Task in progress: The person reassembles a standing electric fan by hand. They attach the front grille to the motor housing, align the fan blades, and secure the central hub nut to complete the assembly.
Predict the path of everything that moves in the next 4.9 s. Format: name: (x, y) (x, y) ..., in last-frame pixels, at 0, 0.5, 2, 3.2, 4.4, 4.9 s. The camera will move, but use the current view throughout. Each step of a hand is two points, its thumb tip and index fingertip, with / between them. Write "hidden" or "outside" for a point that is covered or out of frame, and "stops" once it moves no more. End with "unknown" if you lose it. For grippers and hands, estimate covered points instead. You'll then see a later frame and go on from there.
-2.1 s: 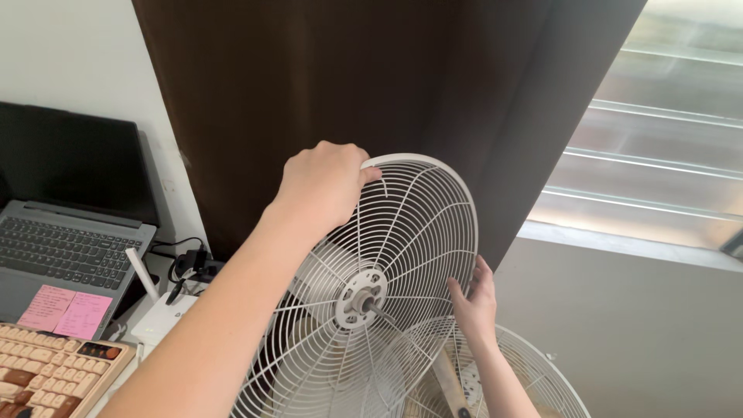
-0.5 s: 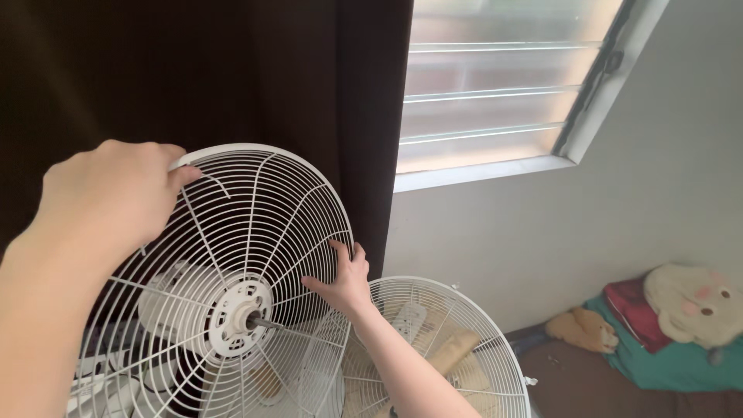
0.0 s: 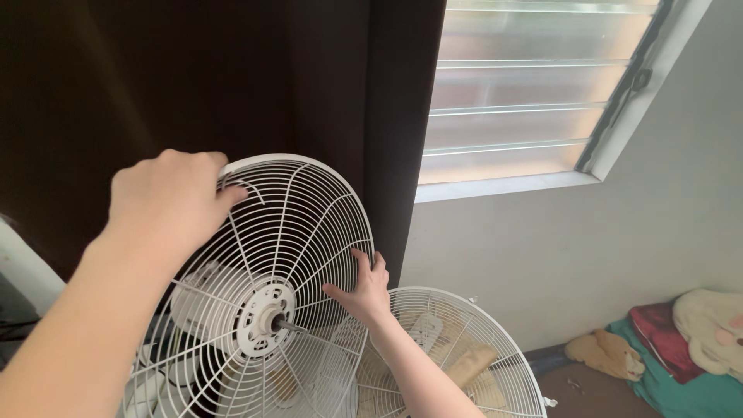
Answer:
cream plastic locking nut: hidden hidden hidden (419, 370) (276, 333) (252, 322)
left hand: (241, 192)/(216, 185) (212, 189)/(219, 175) (333, 353)/(338, 331) outside/(395, 400) (263, 385)/(252, 369) (254, 386)/(241, 362)
right hand: (324, 290)/(356, 249) (319, 301)/(351, 250) (354, 338)/(365, 293) (415, 389)/(414, 346) (262, 361)/(286, 302) (242, 351)/(264, 292)

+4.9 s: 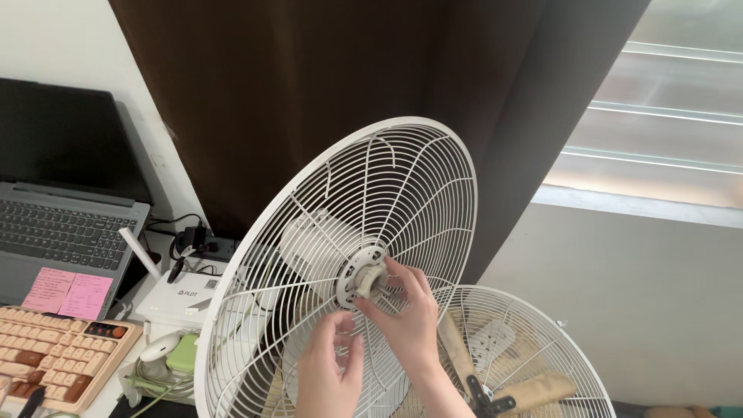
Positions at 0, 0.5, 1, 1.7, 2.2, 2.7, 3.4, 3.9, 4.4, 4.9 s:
left hand: (360, 338)/(352, 313) (361, 327)/(353, 288) (364, 329)/(354, 282) (366, 309)/(369, 273) (363, 296)/(364, 262) (369, 292)/(364, 257) (369, 298)/(370, 262) (351, 308)/(365, 263) (353, 315)/(373, 267) (365, 303)/(363, 272)
right hand: (357, 304)/(387, 257) (359, 300)/(384, 257) (363, 286)/(388, 282) (366, 311)/(398, 265) (374, 300)/(389, 264) (371, 299)/(387, 282) (377, 303)/(388, 266) (369, 303)/(388, 275) (374, 303)/(389, 259) (371, 305)/(381, 258)

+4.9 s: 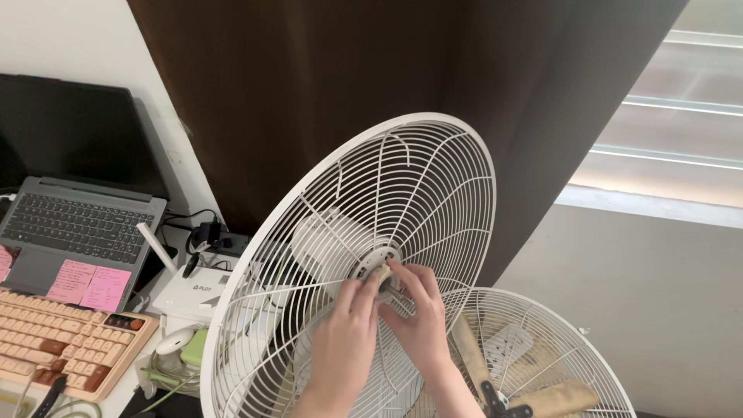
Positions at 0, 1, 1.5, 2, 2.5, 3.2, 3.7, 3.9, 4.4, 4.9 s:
left hand: (376, 306)/(374, 275) (377, 300)/(375, 269) (370, 299)/(370, 274) (382, 299)/(374, 273) (364, 303)/(373, 268) (371, 312)/(370, 276) stops
right hand: (382, 308)/(392, 261) (371, 303)/(396, 277) (380, 314)/(399, 266) (396, 308)/(410, 277) (406, 309)/(405, 275) (409, 305)/(407, 277) (399, 307)/(391, 290) (401, 304)/(404, 275) (389, 318)/(389, 299) (390, 317)/(406, 280)

